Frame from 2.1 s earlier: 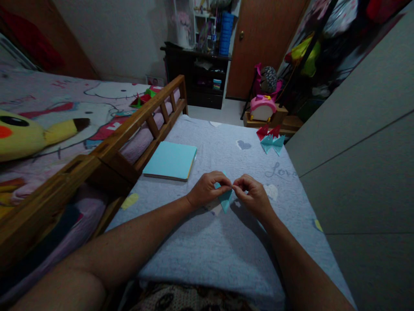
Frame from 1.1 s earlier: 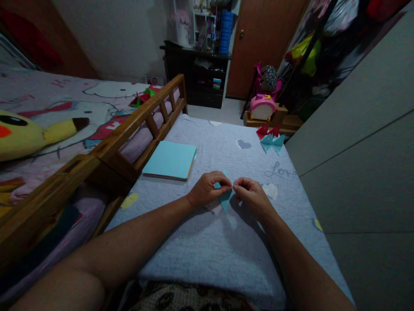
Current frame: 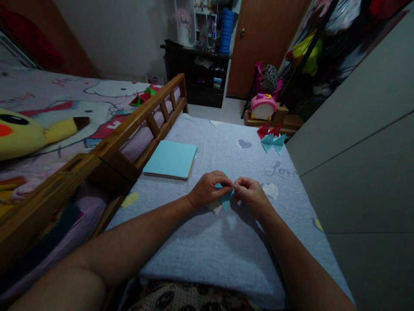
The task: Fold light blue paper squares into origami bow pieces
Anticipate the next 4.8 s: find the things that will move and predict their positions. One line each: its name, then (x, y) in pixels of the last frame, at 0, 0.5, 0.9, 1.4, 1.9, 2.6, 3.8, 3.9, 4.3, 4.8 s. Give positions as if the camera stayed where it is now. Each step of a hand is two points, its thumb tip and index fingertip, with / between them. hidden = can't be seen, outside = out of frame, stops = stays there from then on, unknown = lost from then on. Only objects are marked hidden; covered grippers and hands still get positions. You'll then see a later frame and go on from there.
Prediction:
light blue folded origami bow piece: (226, 194) (226, 194) (225, 194) (226, 195) (226, 194) (225, 194) (226, 191) (226, 191) (228, 187) (231, 187)
left hand: (231, 188)/(232, 190) (231, 189)/(231, 190) (232, 188)/(230, 190) (232, 186)/(230, 188) (231, 186)/(230, 188) (230, 185)/(229, 188) (230, 189)/(229, 190) (230, 190)/(229, 191) (224, 184)/(228, 186) (225, 183)/(227, 177)
right hand: (232, 187)/(235, 191) (232, 187)/(236, 191) (233, 187)/(233, 185) (235, 188)/(232, 187) (235, 186)/(231, 187) (236, 187)/(232, 186) (232, 184)/(231, 187) (233, 184)/(232, 187) (241, 181)/(238, 172) (233, 188)/(229, 178)

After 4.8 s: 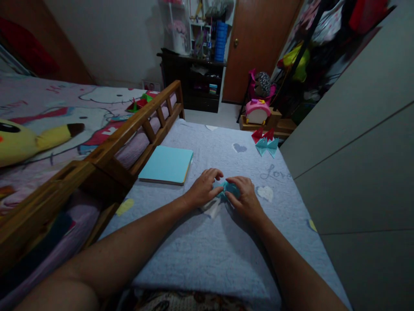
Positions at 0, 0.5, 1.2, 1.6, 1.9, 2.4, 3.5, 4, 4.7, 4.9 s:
light blue folded origami bow piece: (227, 191) (229, 196) (228, 199) (228, 198) (227, 191) (226, 191) (270, 163) (276, 158) stops
left hand: (221, 187)/(223, 181) (226, 201)/(229, 193) (228, 193)/(226, 196) (228, 191)/(230, 193) (226, 184)/(227, 185) (222, 188)/(226, 188) (219, 190)/(222, 178) (219, 192)/(222, 181) stops
right hand: (228, 192)/(224, 182) (233, 190)/(232, 190) (233, 185)/(232, 188) (237, 187)/(236, 184) (235, 186)/(232, 183) (233, 189)/(230, 189) (280, 164)/(273, 162) (282, 160)/(276, 160) (284, 159)/(279, 158) (285, 158)/(281, 158)

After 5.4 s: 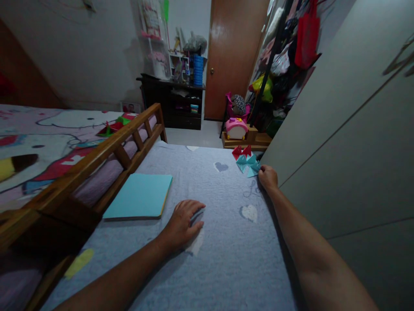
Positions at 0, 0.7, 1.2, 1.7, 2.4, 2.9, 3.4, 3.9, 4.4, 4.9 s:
light blue folded origami bow piece: (254, 168) (253, 167) (256, 170) (261, 172) (263, 174) (258, 171) stops
right hand: (261, 171)/(258, 171) (256, 169)/(256, 171) (262, 169)/(260, 168) (265, 170)/(266, 170) (267, 172)/(264, 172) (263, 172)/(259, 169) stops

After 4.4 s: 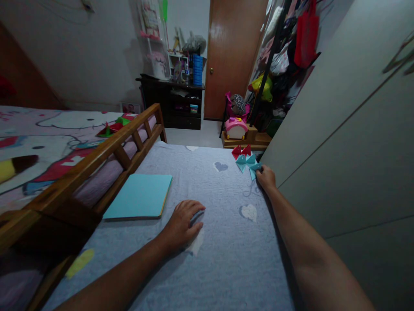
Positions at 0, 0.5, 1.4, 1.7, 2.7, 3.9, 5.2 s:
left hand: (199, 222)/(206, 211) (199, 223)/(206, 211) (188, 202)/(191, 202) (157, 203)/(158, 192) (156, 219)/(161, 194) (167, 210)/(162, 204) (149, 194)/(158, 185)
right hand: (258, 171)/(256, 171) (256, 172)/(257, 170) (209, 238)/(207, 231) (209, 222)/(205, 223) (210, 219)/(207, 221) (210, 219)/(207, 221) (153, 220)/(156, 194)

